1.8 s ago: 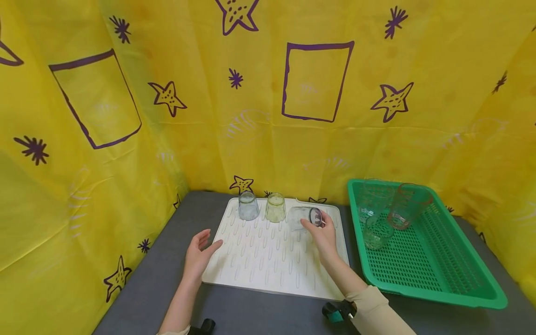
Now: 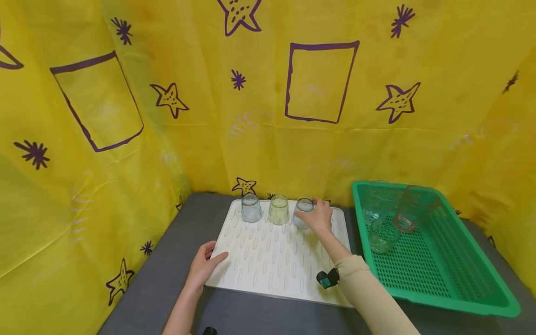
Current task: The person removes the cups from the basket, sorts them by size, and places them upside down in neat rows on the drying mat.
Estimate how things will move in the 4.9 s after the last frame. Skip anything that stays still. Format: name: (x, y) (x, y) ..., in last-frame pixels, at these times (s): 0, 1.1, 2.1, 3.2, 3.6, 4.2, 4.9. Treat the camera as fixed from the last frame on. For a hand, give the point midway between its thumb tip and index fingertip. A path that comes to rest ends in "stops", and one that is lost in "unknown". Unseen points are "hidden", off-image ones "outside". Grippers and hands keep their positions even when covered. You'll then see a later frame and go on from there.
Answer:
small green glass: (384, 237) (384, 237) (384, 237) (382, 235) (384, 234) (395, 227) (381, 222)
left hand: (216, 249) (217, 251) (217, 250) (217, 250) (217, 247) (235, 231) (264, 231)
right hand: (302, 207) (342, 206) (388, 229) (384, 229) (386, 228) (397, 219) (388, 212)

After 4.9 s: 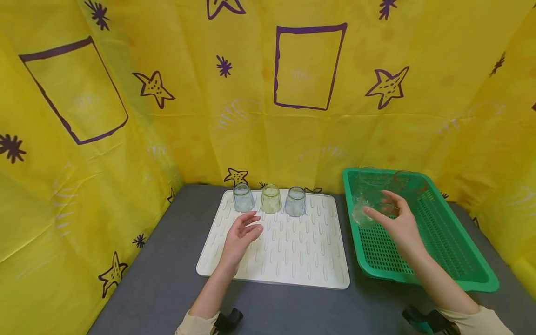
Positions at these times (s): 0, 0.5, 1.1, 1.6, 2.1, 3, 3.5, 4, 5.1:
small green glass: (369, 209) (335, 216) (308, 230) (301, 237) (299, 238) (295, 235) (297, 239) (298, 249) (300, 240)
left hand: (255, 221) (271, 225) (290, 235) (297, 241) (297, 241) (292, 236) (288, 235) (293, 245) (284, 237)
right hand: (376, 199) (338, 207) (306, 222) (298, 230) (297, 233) (295, 242) (298, 246) (299, 257) (303, 242)

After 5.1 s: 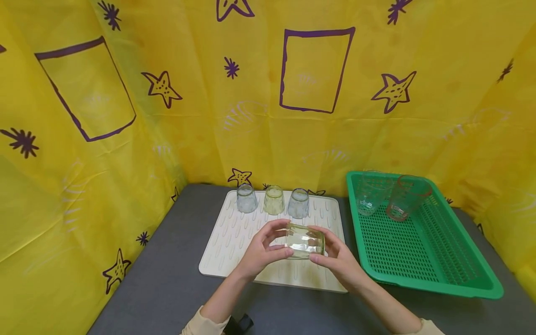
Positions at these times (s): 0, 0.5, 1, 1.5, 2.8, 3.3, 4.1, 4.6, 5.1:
small green glass: (304, 241) (304, 237) (314, 222) (325, 215) (325, 205) stops
left hand: (288, 238) (265, 230) (215, 229) (211, 236) (214, 239) (215, 239) (215, 242) stops
right hand: (306, 243) (307, 237) (318, 222) (326, 211) (324, 200) (321, 200) (349, 194) (395, 186) (422, 185)

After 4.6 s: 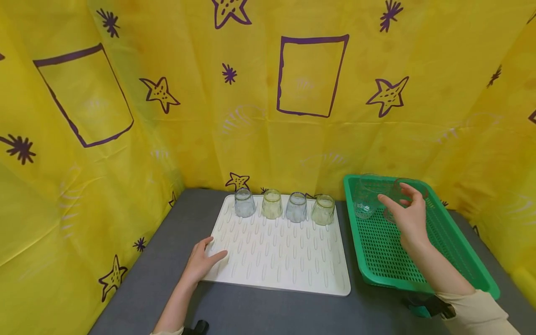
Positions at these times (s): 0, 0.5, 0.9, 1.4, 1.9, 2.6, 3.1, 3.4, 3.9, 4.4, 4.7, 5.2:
tall pink glass: (403, 198) (403, 198) (403, 201) (404, 201) (410, 200) (393, 204) (357, 215) (330, 225) (307, 247) (301, 255) (299, 252) (297, 245)
right hand: (391, 188) (417, 187) (416, 191) (414, 189) (421, 187) (408, 190) (366, 200) (337, 210) (305, 233) (298, 243) (301, 243) (302, 254)

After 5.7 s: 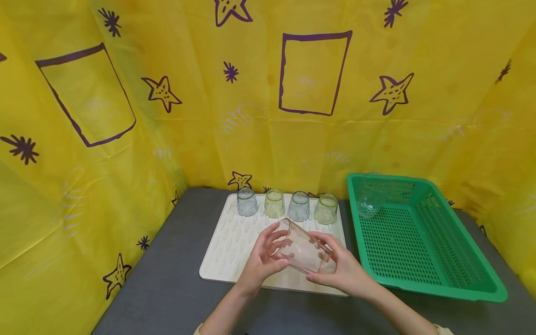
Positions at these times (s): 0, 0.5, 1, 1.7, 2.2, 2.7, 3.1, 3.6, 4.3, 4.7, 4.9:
tall pink glass: (302, 249) (304, 259) (307, 260) (300, 254) (292, 247) (267, 239) (251, 231) (248, 228) stops
left hand: (282, 243) (281, 252) (279, 254) (271, 248) (264, 244) (226, 231) (204, 230) (199, 236) (208, 244) (209, 246) (211, 247)
right hand: (305, 257) (307, 265) (312, 261) (316, 253) (312, 238) (271, 226) (247, 218) (242, 216) (239, 219) stops

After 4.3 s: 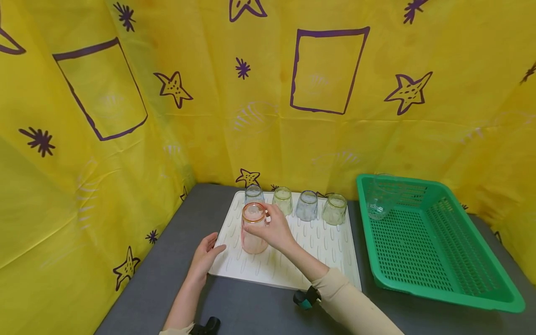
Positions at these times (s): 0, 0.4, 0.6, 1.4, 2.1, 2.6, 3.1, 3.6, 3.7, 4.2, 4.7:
tall clear glass: (382, 197) (382, 197) (382, 197) (382, 197) (382, 197) (384, 197) (383, 197) (386, 198) (387, 197) (399, 196) (389, 207)
left hand: (215, 241) (217, 242) (219, 243) (222, 247) (223, 248) (224, 248) (223, 248) (224, 247) (223, 248) (223, 245) (214, 233)
right hand: (248, 217) (248, 219) (252, 218) (324, 203) (399, 181) (396, 185) (390, 186) (395, 185) (396, 184) (406, 181) (399, 189)

